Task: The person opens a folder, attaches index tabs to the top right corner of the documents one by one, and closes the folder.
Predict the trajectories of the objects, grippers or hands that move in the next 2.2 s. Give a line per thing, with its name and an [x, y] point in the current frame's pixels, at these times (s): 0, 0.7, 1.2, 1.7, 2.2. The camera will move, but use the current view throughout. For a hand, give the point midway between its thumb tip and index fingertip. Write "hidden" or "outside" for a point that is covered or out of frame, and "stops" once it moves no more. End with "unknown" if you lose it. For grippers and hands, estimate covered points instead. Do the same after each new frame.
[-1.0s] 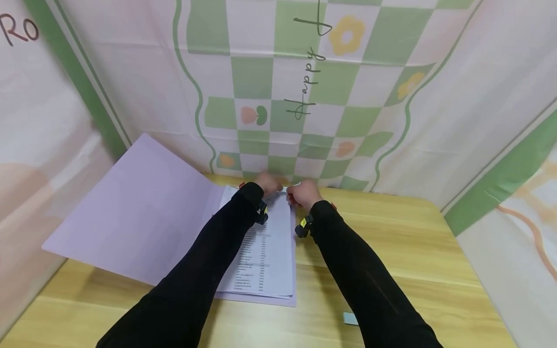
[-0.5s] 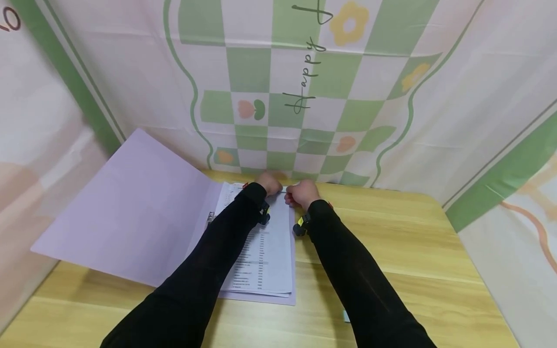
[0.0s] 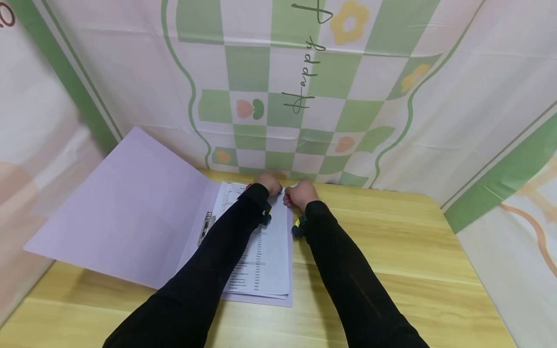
left hand: [286, 189] [286, 189] [285, 190] [280, 192] [288, 203]
right hand: [296, 195] [294, 195] [297, 194] [308, 198] [337, 233]

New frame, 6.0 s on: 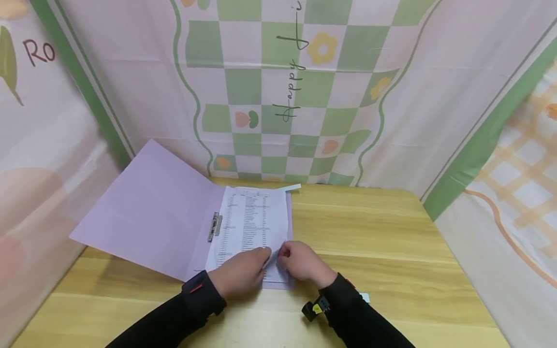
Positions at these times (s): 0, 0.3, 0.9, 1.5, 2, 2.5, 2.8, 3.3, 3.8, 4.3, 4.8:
white printed document sheet: [251, 226] [251, 225] [248, 215] [248, 214] [243, 227] [222, 225] [215, 221] [213, 220] [196, 225] [192, 226] [191, 221]
left hand: [275, 267] [285, 253] [282, 249] [271, 246] [245, 244] [212, 239] [200, 232] [196, 236] [172, 236] [168, 239] [239, 264]
right hand: [289, 262] [286, 252] [289, 246] [281, 249] stops

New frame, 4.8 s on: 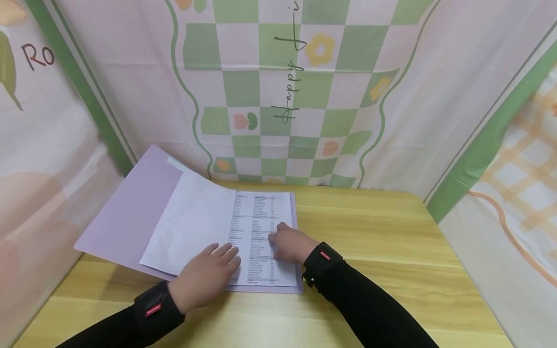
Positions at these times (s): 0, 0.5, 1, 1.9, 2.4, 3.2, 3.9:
left hand: [238, 268] [233, 278] stops
right hand: [280, 249] [282, 250] [246, 246] [237, 224] [237, 214] [237, 202] [240, 216]

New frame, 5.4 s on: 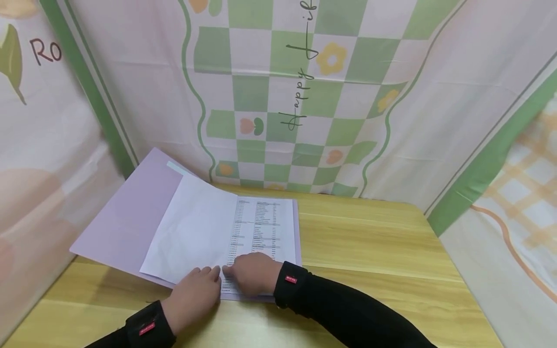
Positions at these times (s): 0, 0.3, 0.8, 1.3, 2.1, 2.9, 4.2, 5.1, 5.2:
light blue index tab pad: hidden hidden hidden [354, 314] [357, 315] [341, 269] [303, 266] [297, 268] [296, 268]
left hand: [224, 289] [225, 289] [227, 300] [228, 298] [233, 298] [283, 294] [310, 270] stops
right hand: [238, 282] [238, 295] [301, 298] [362, 311] [367, 324] [351, 277] [318, 271] stops

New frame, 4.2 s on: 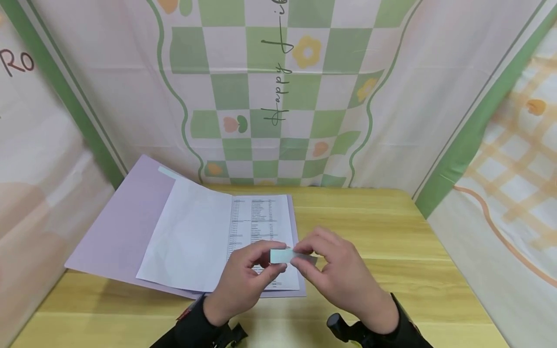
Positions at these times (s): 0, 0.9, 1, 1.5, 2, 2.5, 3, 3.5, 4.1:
light blue index tab pad: [288, 256] [282, 258] [281, 259] [279, 255] [281, 261] [313, 291] [335, 308] [347, 308] [355, 301]
light blue index tab: hidden [300, 258] [300, 258] [298, 254] [329, 249] [343, 253] [345, 257] stops
left hand: [295, 259] [294, 257] [294, 257] [291, 255] [289, 262] [316, 298] [334, 312] [344, 309] [354, 313]
right hand: [302, 260] [301, 263] [301, 264] [302, 263] [337, 252] [354, 255] [355, 259] stops

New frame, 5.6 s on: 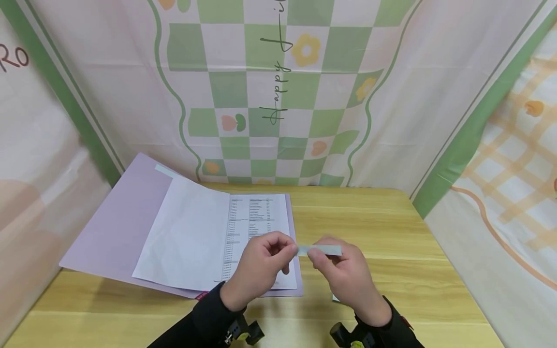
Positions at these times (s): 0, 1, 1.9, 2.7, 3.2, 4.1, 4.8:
light blue index tab: [319, 250] [295, 195] [288, 188] [288, 192] [288, 193] [281, 196] [284, 196]
left hand: [307, 252] [287, 200] [285, 192] [283, 190] [284, 190] [283, 196] [283, 197]
right hand: [321, 259] [299, 202] [299, 194] [297, 197] [297, 199] [295, 200] [300, 201]

